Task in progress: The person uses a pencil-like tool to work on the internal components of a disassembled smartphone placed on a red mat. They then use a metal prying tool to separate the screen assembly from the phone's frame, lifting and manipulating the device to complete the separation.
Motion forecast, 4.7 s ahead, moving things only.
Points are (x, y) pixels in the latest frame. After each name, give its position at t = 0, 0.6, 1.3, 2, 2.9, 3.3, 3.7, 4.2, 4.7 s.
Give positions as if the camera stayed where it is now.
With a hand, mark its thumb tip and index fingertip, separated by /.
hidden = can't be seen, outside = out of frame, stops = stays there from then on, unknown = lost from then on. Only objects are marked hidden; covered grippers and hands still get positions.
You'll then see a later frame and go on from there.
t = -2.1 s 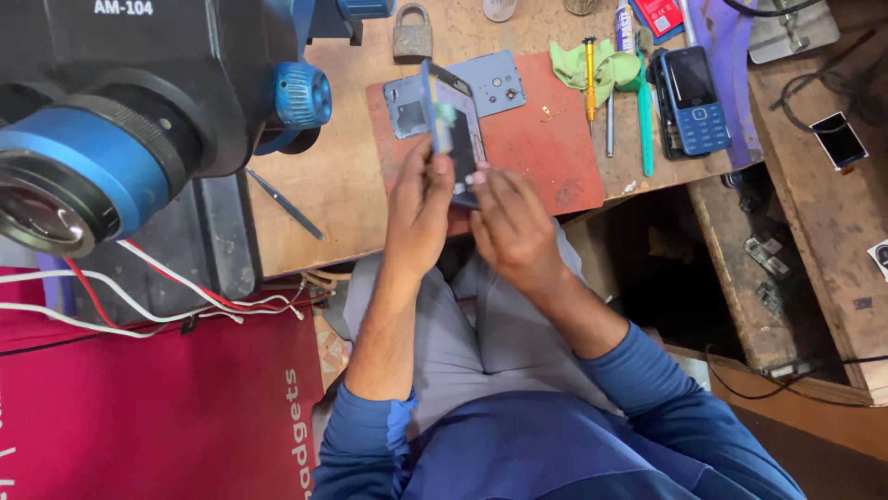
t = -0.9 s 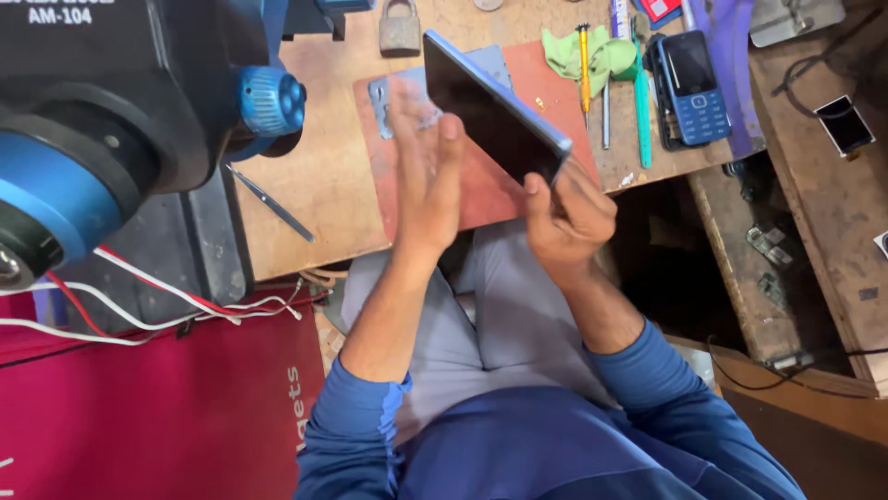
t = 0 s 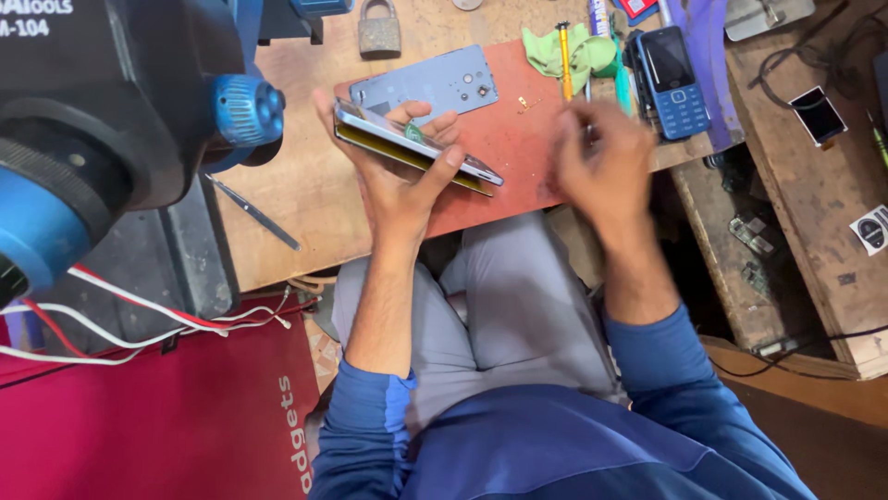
dark metal tweezers: (255, 212) (255, 212) (255, 212) (406, 323) (582, 190) (573, 187) (569, 190) (570, 193) (564, 198)
left hand: (455, 153)/(326, 99) (448, 149)/(324, 102) (448, 147)/(331, 98) (439, 145)/(323, 104) (441, 151)/(326, 117) stops
right hand: (567, 120)/(567, 108) (577, 98)/(588, 91) (286, 283)/(252, 247) (373, 311)/(364, 292) (525, 178)/(534, 165) (512, 175)/(533, 165) (513, 174)/(534, 168) (514, 178)/(534, 171) (510, 179)/(531, 175)

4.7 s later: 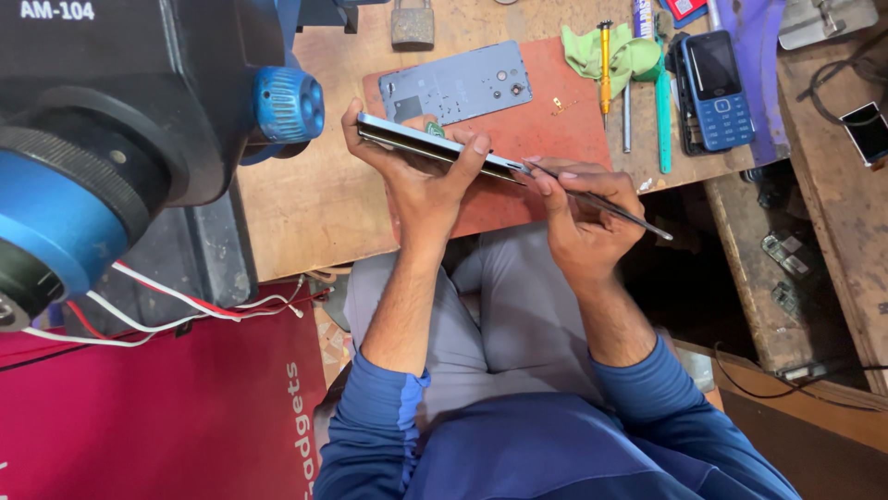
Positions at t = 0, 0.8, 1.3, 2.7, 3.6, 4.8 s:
smartphone screen assembly with battery: (438, 154) (435, 152) (436, 148) (458, 164) (470, 175) (501, 184)
blue and black phone frame: (443, 143) (438, 140) (440, 133) (458, 146) (475, 151) (506, 166)
dark metal tweezers: (599, 203) (573, 212) (532, 225) (576, 229) (620, 182) (612, 257)
left hand: (481, 140)/(365, 102) (478, 138)/(366, 100) (475, 141)/(357, 108) (535, 172)/(420, 117) (532, 170)/(442, 126) (542, 171)/(480, 149)
right hand: (544, 179)/(567, 176) (519, 181)/(543, 184) (498, 180)/(519, 190) (516, 189)/(549, 192) (553, 165)/(578, 165) (569, 221)/(591, 211)

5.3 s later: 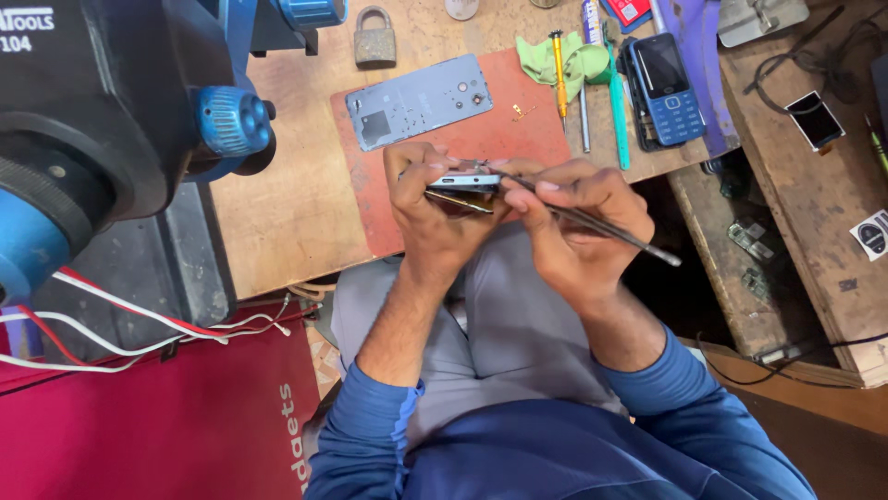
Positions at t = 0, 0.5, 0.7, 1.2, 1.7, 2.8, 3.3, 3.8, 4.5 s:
smartphone screen assembly with battery: (459, 199) (473, 204) (473, 201) (472, 190) (468, 184) (437, 148) (403, 173) (402, 175) (405, 184)
blue and black phone frame: (465, 181) (473, 188) (473, 187) (472, 177) (455, 171) (436, 145) (403, 169) (401, 172) (405, 181)
dark metal tweezers: (590, 222) (583, 267) (587, 263) (546, 258) (718, 234) (568, 193) (571, 212) (582, 198) (614, 200)
left hand: (525, 190)/(442, 169) (518, 199)/(438, 150) (514, 197)/(444, 153) (505, 184)/(451, 154) (488, 181)/(456, 146) (422, 233)/(351, 219) (407, 157)/(381, 139) (405, 155)/(386, 137) (404, 163)/(390, 159)
right hand: (520, 191)/(554, 193) (503, 231)/(544, 228) (504, 229)/(542, 224) (495, 214)/(523, 219) (611, 200)/(640, 177) (502, 166)/(518, 143) (520, 178)/(525, 160) (528, 186)/(554, 180) (548, 175)/(585, 168)

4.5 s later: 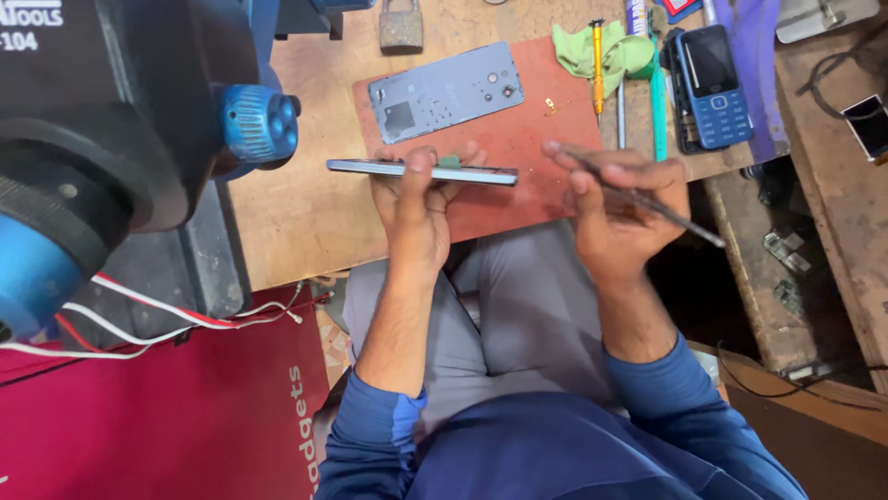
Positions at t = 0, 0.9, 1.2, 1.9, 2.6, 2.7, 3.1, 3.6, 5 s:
smartphone screen assembly with battery: (422, 174) (438, 189) (443, 184) (428, 179) (410, 178) (408, 179) (403, 206) (414, 177) (401, 157)
blue and black phone frame: (422, 171) (438, 187) (443, 181) (428, 178) (409, 184) (401, 183) (390, 201) (406, 176) (401, 150)
dark metal tweezers: (644, 200) (617, 235) (582, 252) (626, 213) (596, 236) (612, 240) (642, 209) (640, 225) (553, 226)
left hand: (422, 152)/(407, 147) (404, 174)/(440, 176) (416, 168)/(446, 171) (443, 174)/(436, 148) (462, 180)/(396, 137) (457, 197)/(391, 127) (453, 282)/(464, 146) (481, 221)/(419, 123) (451, 141)/(391, 130)
right hand: (574, 170)/(614, 165) (544, 208)/(584, 199) (522, 204)/(560, 215) (547, 190)/(589, 183) (534, 215)/(564, 213) (549, 215)/(583, 210) (592, 191)/(626, 185) (586, 204)/(623, 197) (510, 178)/(534, 190)

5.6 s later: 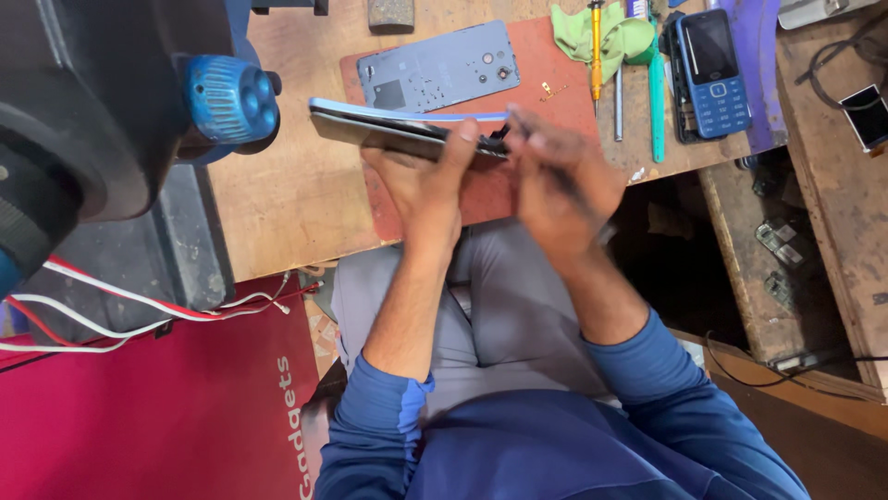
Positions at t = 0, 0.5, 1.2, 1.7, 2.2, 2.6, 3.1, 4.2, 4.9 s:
smartphone screen assembly with battery: (409, 136) (419, 144) (415, 139) (408, 140) (413, 134) (424, 136) (450, 144) (455, 146) (476, 168)
blue and black phone frame: (409, 115) (421, 131) (415, 124) (407, 126) (412, 117) (418, 130) (446, 136) (426, 121) (427, 185)
dark metal tweezers: (566, 183) (608, 183) (550, 187) (490, 225) (507, 217) (569, 248) (542, 152) (499, 188) (585, 73)
left hand: (465, 128)/(399, 118) (479, 144)/(397, 105) (510, 165)/(427, 107) (457, 155)/(415, 113) (470, 144)/(415, 114) (436, 149)/(403, 73) (377, 114)/(467, 87) (405, 151)/(373, 69) (412, 154)/(431, 84)
right hand: (519, 143)/(542, 143) (538, 155)/(572, 145) (478, 165)/(505, 150) (436, 180)/(463, 175) (445, 166)/(478, 160) (495, 201)/(536, 189) (522, 161)/(533, 154) (467, 192)/(480, 158) (543, 91)/(545, 78)

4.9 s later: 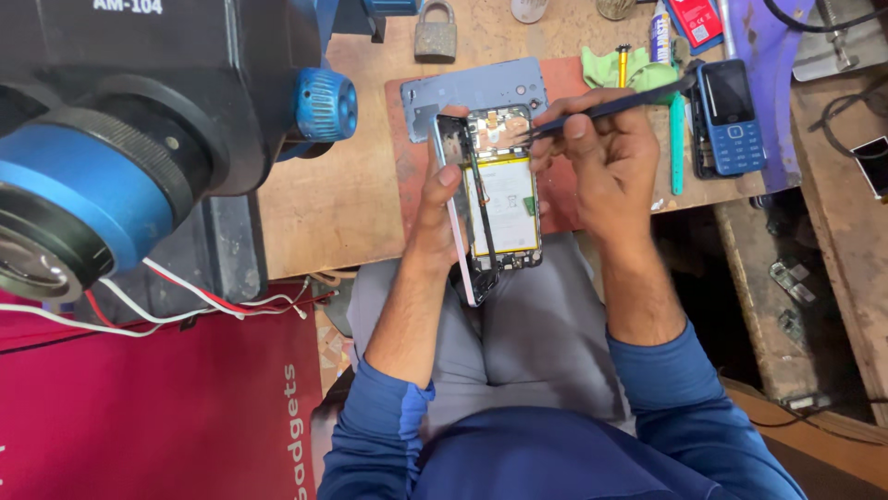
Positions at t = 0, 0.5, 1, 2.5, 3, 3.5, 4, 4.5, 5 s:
smartphone screen assembly with battery: (504, 187) (504, 192) (501, 194) (496, 197) (499, 191) (496, 193) (574, 180) (607, 219) (592, 288)
blue and black phone frame: (457, 201) (461, 205) (458, 205) (449, 201) (446, 207) (443, 218) (358, 215) (341, 192) (332, 206)
dark metal tweezers: (610, 107) (558, 128) (543, 113) (535, 113) (592, 84) (553, 225) (637, 232) (679, 272) (666, 357)
left hand: (447, 171)/(464, 109) (446, 168)/(465, 115) (444, 163)/(478, 118) (426, 148)/(463, 119) (421, 144)/(480, 111) (393, 159)/(443, 112) (314, 138)/(356, 122) (340, 128)/(289, 98) (566, 322)/(565, 255)
right hand: (571, 121)/(572, 109) (530, 140)/(547, 118) (517, 124)/(537, 101) (506, 139)/(517, 107) (576, 108)/(582, 89) (514, 223)/(507, 214) (588, 213)/(581, 209) (632, 252)/(614, 245) (618, 334)/(600, 308)

